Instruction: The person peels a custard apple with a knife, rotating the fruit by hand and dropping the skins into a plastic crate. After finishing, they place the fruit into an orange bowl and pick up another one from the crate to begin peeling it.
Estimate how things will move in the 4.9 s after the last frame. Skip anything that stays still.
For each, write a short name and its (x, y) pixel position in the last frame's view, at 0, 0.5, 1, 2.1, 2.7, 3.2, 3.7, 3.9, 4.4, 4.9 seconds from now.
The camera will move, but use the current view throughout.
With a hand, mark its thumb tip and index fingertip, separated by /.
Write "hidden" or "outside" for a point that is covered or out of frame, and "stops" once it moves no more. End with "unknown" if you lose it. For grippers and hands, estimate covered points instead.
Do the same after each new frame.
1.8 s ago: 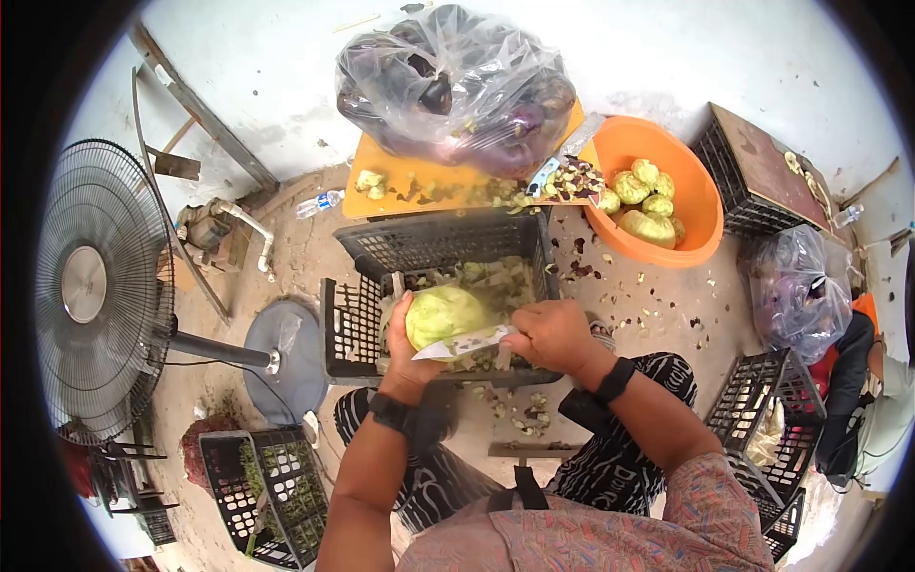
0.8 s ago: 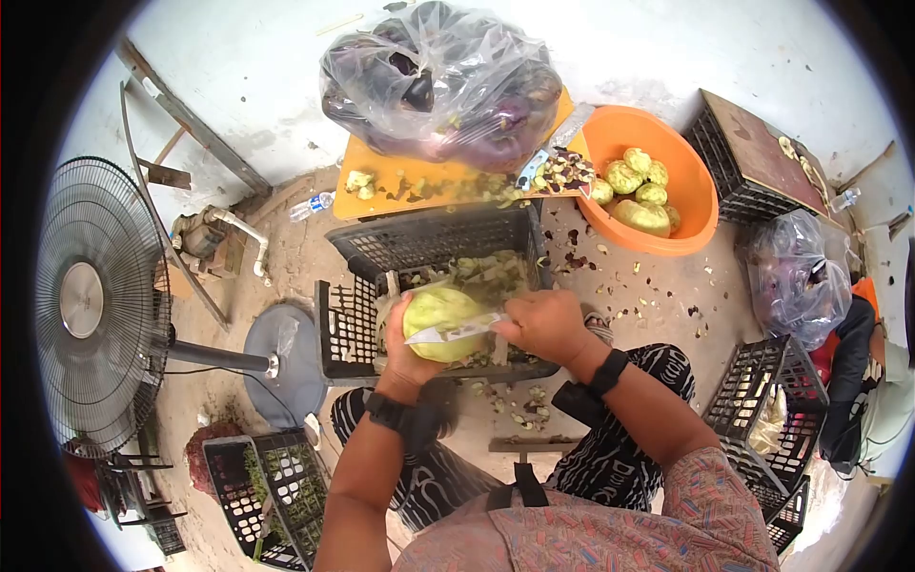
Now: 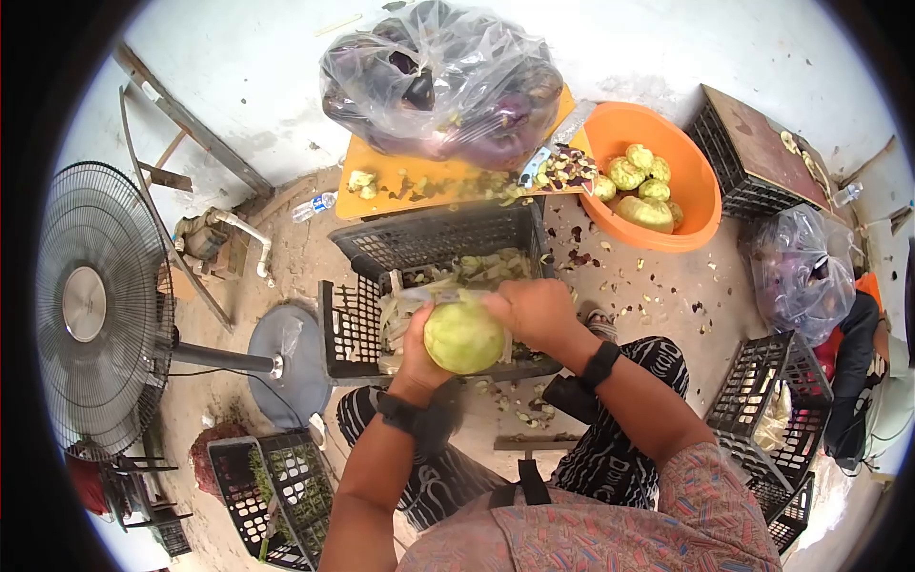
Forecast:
peeled pale green round fruit: (463, 336) (444, 313) (444, 317) (444, 328) (468, 358) (455, 310) (460, 297) (474, 292) (486, 283) (479, 297)
pointed paring knife: (460, 296) (457, 326) (450, 325) (449, 342) (440, 320) (499, 262) (482, 261) (495, 247) (504, 231) (492, 245)
left hand: (421, 299)/(467, 295) (398, 292)/(444, 279) (400, 292)/(446, 282) (406, 294)/(453, 291) (426, 311)/(464, 310) (410, 287)/(451, 279) (419, 281)/(463, 277) (439, 290)/(480, 295) (444, 292)/(459, 292) (449, 293)/(464, 273)
right hand: (481, 307)/(509, 309) (486, 327)/(507, 325) (475, 329)/(501, 323) (475, 339)/(502, 326) (470, 331)/(496, 319) (505, 276)/(514, 284) (482, 306)/(490, 288) (481, 291)/(488, 280) (514, 256)/(490, 280) (506, 264)/(488, 295)

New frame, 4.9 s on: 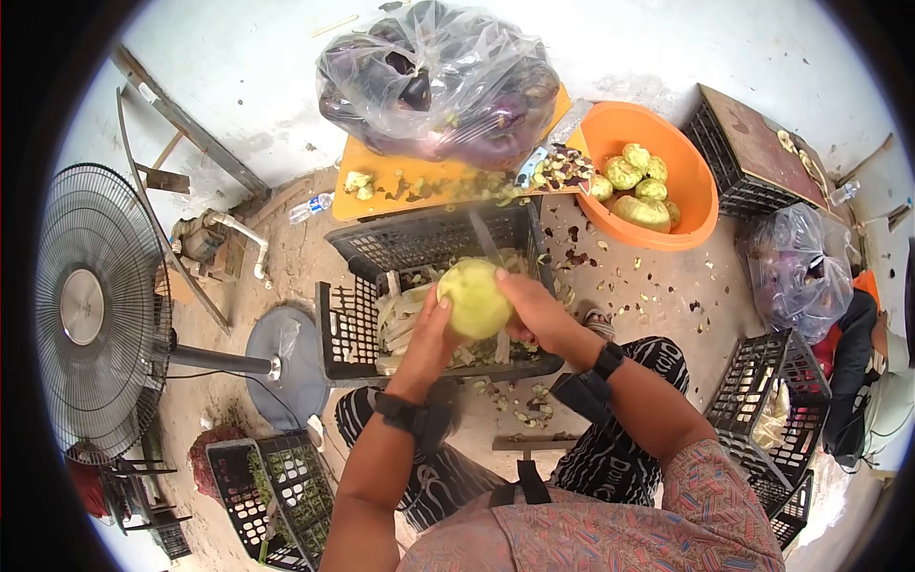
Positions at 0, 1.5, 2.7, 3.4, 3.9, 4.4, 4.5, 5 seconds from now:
peeled pale green round fruit: (476, 297) (437, 302) (446, 293) (470, 294) (492, 293) (500, 290) (501, 285) (461, 275)
pointed paring knife: (489, 246) (454, 306) (524, 320) (515, 293) (508, 243) (514, 237) (520, 231) (488, 248)
left hand: (447, 294)/(461, 273) (395, 287)/(434, 275) (409, 282)/(438, 267) (446, 285)/(454, 269) (470, 290)/(474, 261) (461, 269)/(492, 265) (461, 267)/(494, 259) (413, 255)/(465, 245)
right hand: (503, 264)/(486, 295) (491, 315)/(495, 303) (551, 339)/(551, 354) (527, 304)/(529, 325) (522, 264)/(513, 287) (522, 263)/(522, 275) (525, 258)/(522, 264) (521, 281)/(518, 265)

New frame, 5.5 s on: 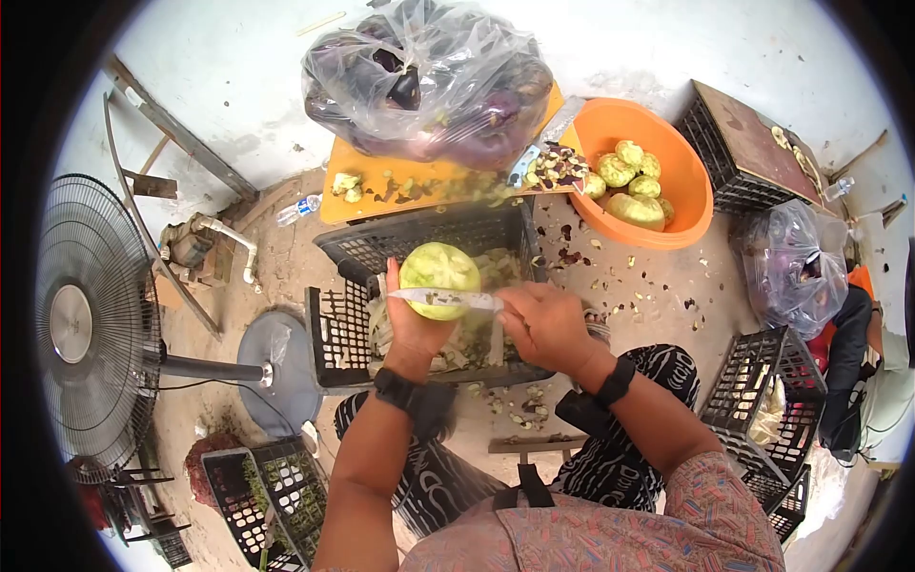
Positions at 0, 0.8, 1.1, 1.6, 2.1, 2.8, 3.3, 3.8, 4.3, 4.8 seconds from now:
pointed paring knife: (460, 299) (463, 306) (461, 311) (467, 306) (465, 315) (467, 317) (465, 314) (471, 292) (464, 307) (466, 302)
left hand: (386, 261)/(443, 247) (383, 262)/(448, 252) (388, 263)/(451, 255) (391, 261)/(452, 254) (387, 261)/(451, 256) (405, 262)/(465, 261) (397, 266)/(456, 264) (402, 267)/(460, 260) (398, 264)/(452, 256) (387, 266)/(446, 260)
right hand: (501, 317)/(502, 300) (497, 322)/(501, 304) (492, 325)/(499, 304) (498, 320)/(511, 314) (500, 327)/(518, 322) (497, 331)/(517, 325) (496, 331)/(518, 328) (501, 308)/(526, 316) (493, 325)/(518, 328) (497, 325)/(522, 326)

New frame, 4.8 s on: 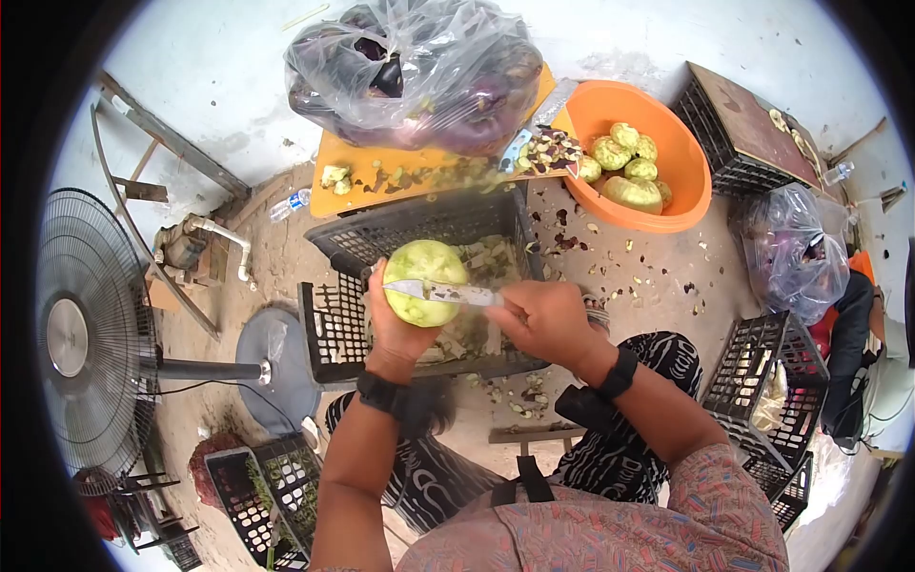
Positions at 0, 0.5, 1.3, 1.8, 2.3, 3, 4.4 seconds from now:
peeled pale green round fruit: (426, 282) (442, 290) (429, 274) (455, 270) (461, 281) (444, 266) (432, 273)
pointed paring knife: (456, 293) (444, 288) (458, 253) (454, 248) (459, 254) (451, 292) (451, 288)
left hand: (375, 259)/(435, 250) (388, 262)/(446, 253) (378, 264)/(426, 244) (407, 260)/(446, 240) (445, 296)/(443, 249) (453, 299)/(417, 238) (445, 297)/(408, 250)
right hand: (488, 316)/(515, 316) (478, 306)/(502, 308) (493, 282)/(514, 292) (489, 277)/(506, 279) (494, 279)/(513, 278) (483, 306)/(497, 301) (485, 304)/(495, 296)

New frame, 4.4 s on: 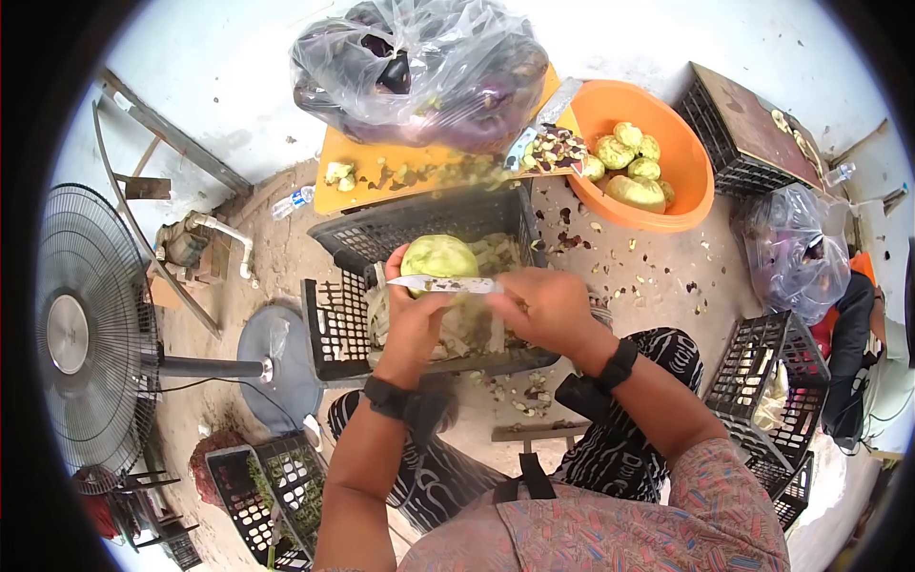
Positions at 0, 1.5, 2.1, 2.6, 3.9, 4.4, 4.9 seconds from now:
peeled pale green round fruit: (439, 269) (463, 281) (457, 283) (455, 275) (440, 269) (464, 286) (442, 277)
pointed paring knife: (459, 285) (459, 279) (459, 275) (456, 267) (458, 285) (472, 249) (458, 284)
left hand: (452, 293)/(414, 246) (464, 296)/(444, 252) (457, 289)/(442, 256) (441, 277)/(434, 251) (438, 295)/(411, 239) (461, 309)/(435, 251) (427, 294)/(417, 244)
right hand: (493, 300)/(502, 292) (489, 294)/(508, 293) (489, 292)/(511, 293) (487, 286)/(506, 287) (487, 301)/(508, 300) (497, 271)/(518, 279) (492, 300)/(500, 290)

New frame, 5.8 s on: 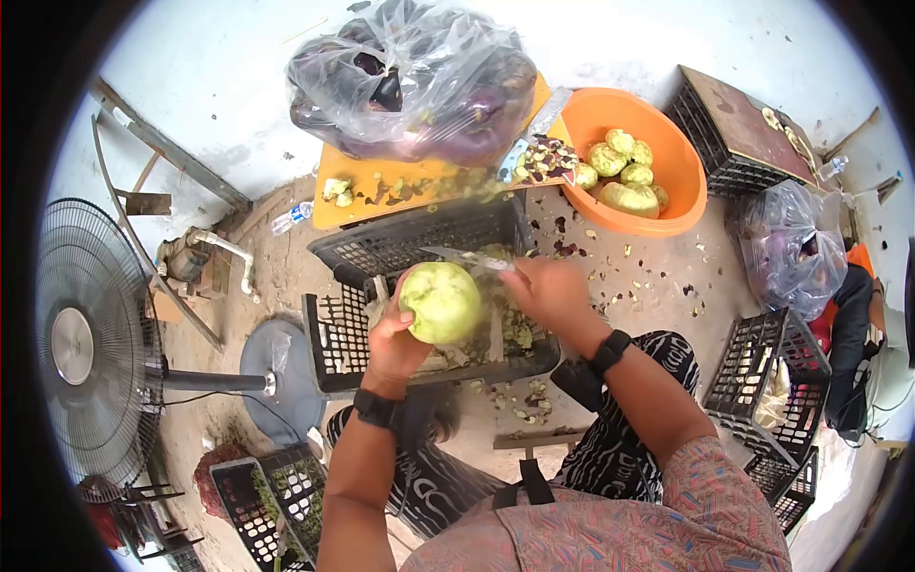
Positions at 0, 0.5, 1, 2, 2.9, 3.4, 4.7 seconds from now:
peeled pale green round fruit: (440, 302) (445, 294) (451, 296) (445, 291) (449, 285) (466, 286) (452, 279)
pointed paring knife: (479, 259) (453, 301) (460, 301) (455, 278) (480, 251) (474, 246) (474, 238)
left hand: (408, 314)/(428, 267) (417, 308)/(427, 261) (422, 304)/(438, 265) (432, 301)/(420, 266) (453, 312)/(415, 261) (428, 272)/(464, 265) (417, 282)/(444, 251)
right hand: (501, 278)/(519, 282) (486, 315)/(501, 306) (495, 313)/(500, 295) (485, 297)/(503, 294) (509, 273)/(524, 281) (477, 295)/(492, 257) (485, 271)/(501, 288)

